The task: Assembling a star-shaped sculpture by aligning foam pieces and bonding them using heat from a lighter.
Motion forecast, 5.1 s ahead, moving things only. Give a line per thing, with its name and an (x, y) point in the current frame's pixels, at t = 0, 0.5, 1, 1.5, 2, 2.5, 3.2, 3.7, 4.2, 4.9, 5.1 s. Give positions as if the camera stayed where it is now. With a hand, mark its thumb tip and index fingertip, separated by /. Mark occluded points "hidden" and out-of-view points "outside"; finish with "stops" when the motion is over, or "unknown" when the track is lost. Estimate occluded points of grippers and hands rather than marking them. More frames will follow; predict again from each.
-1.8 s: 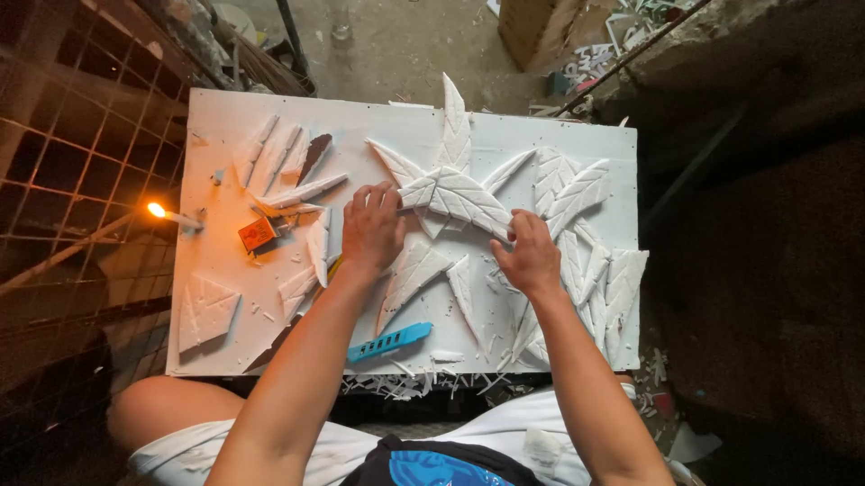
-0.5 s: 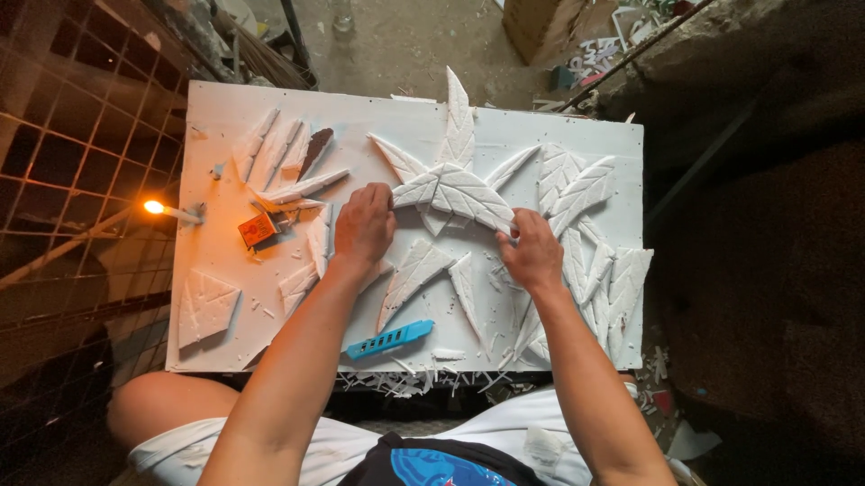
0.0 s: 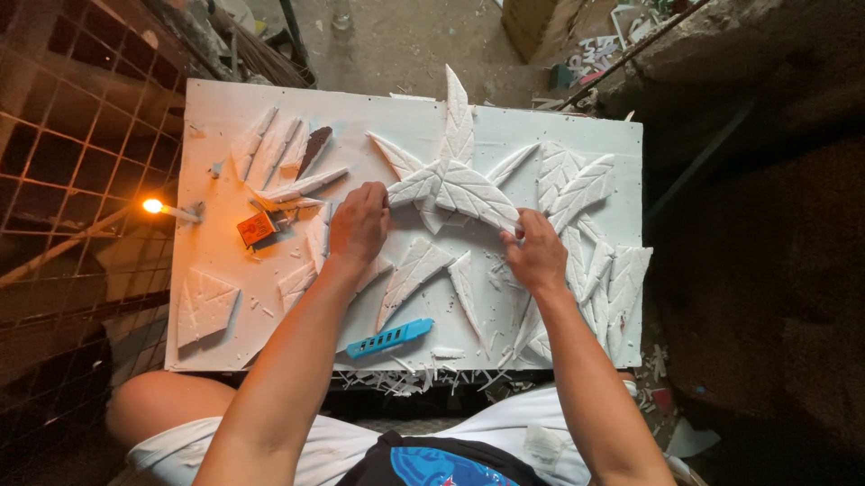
broad curved carved white foam leaf: (487, 200) (512, 210) (513, 219) (509, 224) (471, 212) stops
left hand: (383, 210)/(382, 206) (365, 215)/(365, 211) (370, 218)/(371, 214) (373, 218)/(368, 213) (383, 262)/(374, 250) (404, 262)/(385, 255) stops
right hand: (504, 235)/(519, 238) (527, 247)/(544, 254) (531, 259)/(550, 267) (524, 259)/(548, 266) (326, 244)/(329, 234) (191, 231)/(197, 237) (185, 229)/(194, 234) (184, 228)/(195, 235) (187, 232)/(193, 240) stops

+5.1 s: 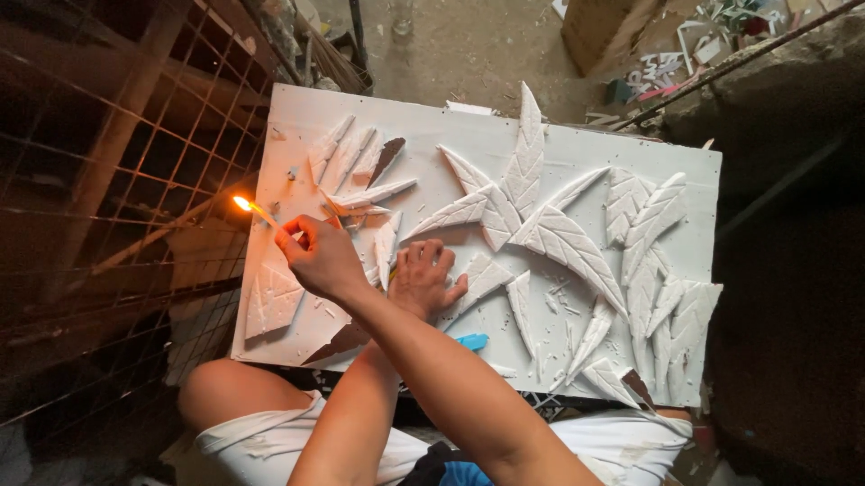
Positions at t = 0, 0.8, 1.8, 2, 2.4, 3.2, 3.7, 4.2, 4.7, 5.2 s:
small translucent glue stick: (268, 217) (267, 218) (510, 194) (544, 191) (543, 191) (533, 179) (539, 167) (533, 192) stops
left hand: (464, 276)/(446, 267) (465, 278)/(446, 267) (463, 276)/(448, 262) (460, 266)/(447, 259) (494, 216)/(502, 187) stops
right hand: (277, 239)/(280, 242) (279, 233)/(276, 243) (444, 222)/(444, 195) (542, 198)/(538, 188) (548, 188)/(546, 192) (545, 181)/(540, 186) (550, 177)/(545, 184) (540, 201)/(539, 206) (536, 207)/(540, 213) (535, 209)/(541, 212)

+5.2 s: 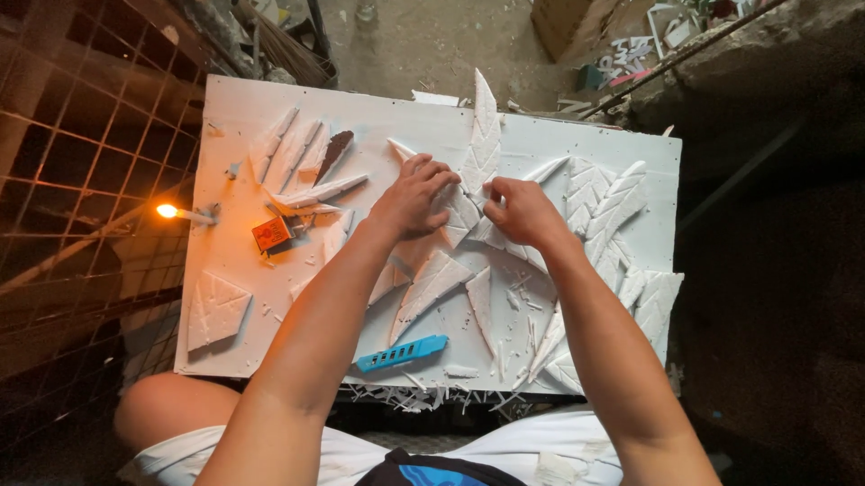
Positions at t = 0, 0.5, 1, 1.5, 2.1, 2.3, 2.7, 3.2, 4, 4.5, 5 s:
broad curved carved white foam leaf: (515, 247) (515, 247) (515, 247) (515, 247) (515, 247) (515, 247) (515, 247) (515, 247) (534, 261) (548, 267) (548, 267)
small translucent glue stick: (485, 192) (483, 191) hidden hidden hidden hidden (487, 187) (490, 186) hidden hidden (485, 173)
left hand: (442, 214)/(455, 182) (443, 215)/(456, 183) (443, 215)/(456, 183) (442, 216)/(454, 185) (445, 217)/(447, 190) (447, 216)/(448, 191) (446, 213)/(452, 193) (450, 213)/(470, 185) (448, 213)/(467, 186) (449, 204)/(469, 184) (452, 207)/(475, 183)
right hand: (487, 205)/(494, 208) (493, 206)/(498, 205) (492, 210)/(493, 204) (481, 187)/(482, 186) (491, 170)/(496, 180) (495, 171)/(497, 181) (497, 172)/(496, 185) (499, 174)/(497, 183) (502, 271)/(531, 236) (536, 232)/(561, 223) (493, 201)/(491, 193)

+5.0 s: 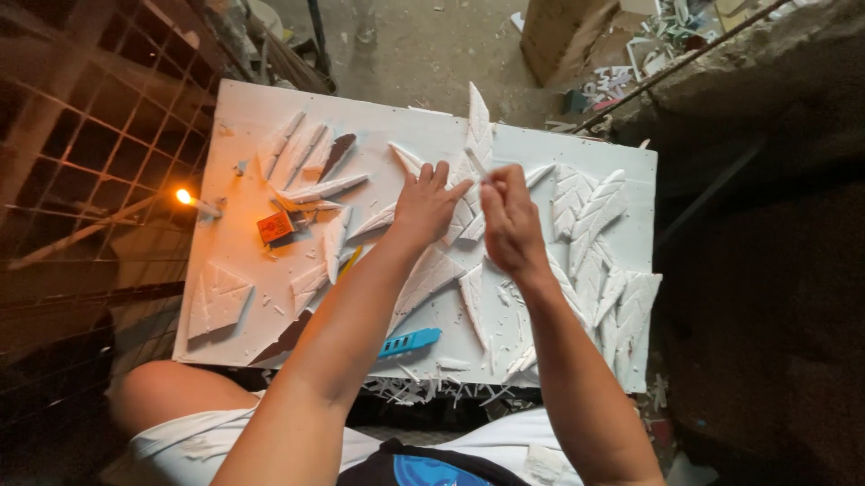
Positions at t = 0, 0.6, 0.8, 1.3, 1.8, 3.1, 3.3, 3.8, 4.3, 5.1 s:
small translucent glue stick: (477, 165) (216, 206) (208, 205) (209, 205) (208, 207) (492, 209) (491, 207) (494, 204) (488, 208) (482, 216)
left hand: (445, 206)/(467, 184) (390, 371)/(387, 361) (375, 383)/(370, 384) (399, 369)/(395, 367) (398, 367)/(396, 361) (456, 243)/(458, 236) (455, 240)/(460, 233) stops
right hand: (484, 190)/(483, 185) (235, 225)/(239, 216) (224, 211)/(237, 226) (223, 223)/(227, 221) (223, 221)/(224, 217) (495, 216)/(503, 216) (494, 214)/(503, 214) (497, 209)/(506, 208) (494, 213)/(502, 212) (487, 219)/(494, 218)

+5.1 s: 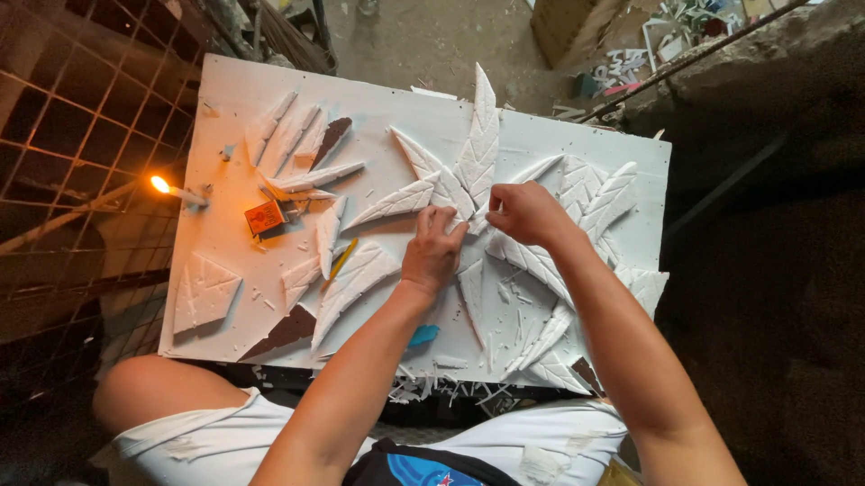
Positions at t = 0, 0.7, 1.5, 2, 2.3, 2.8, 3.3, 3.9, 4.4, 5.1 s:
left hand: (456, 235)/(464, 228) (455, 234)/(464, 228) (457, 227)/(475, 191) (463, 214)/(480, 191) (462, 212)/(479, 191) (464, 213)/(480, 194) (463, 213)/(480, 193) (461, 212)/(479, 191) (471, 216)/(477, 191) (469, 215)/(478, 192)
right hand: (489, 216)/(496, 215) (485, 216)/(497, 209) (488, 217)/(503, 207) (482, 214)/(498, 203) (489, 211)/(488, 208) (497, 207)/(492, 210) (502, 209)/(497, 217) (502, 197)/(512, 215) (495, 227)/(512, 206) (492, 227)/(505, 214)

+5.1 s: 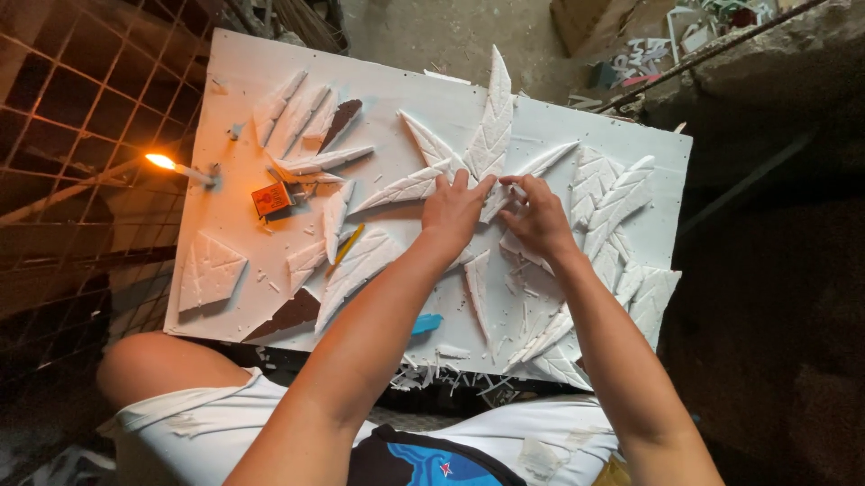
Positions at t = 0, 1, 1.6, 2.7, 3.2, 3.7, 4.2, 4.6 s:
narrow white foam leaf: (534, 167) (541, 163) (546, 160) stops
left hand: (478, 204)/(489, 181) (469, 209)/(489, 183) (462, 232)/(466, 210) (451, 225)/(461, 206) (180, 256)/(215, 307) (469, 247)/(477, 213) (485, 221)/(479, 187) (484, 221)/(484, 181)
right hand: (502, 217)/(516, 205) (499, 215)/(509, 181) (497, 213)/(506, 182) (498, 219)/(499, 180) (501, 217)/(492, 164) (498, 218)/(499, 179) stops

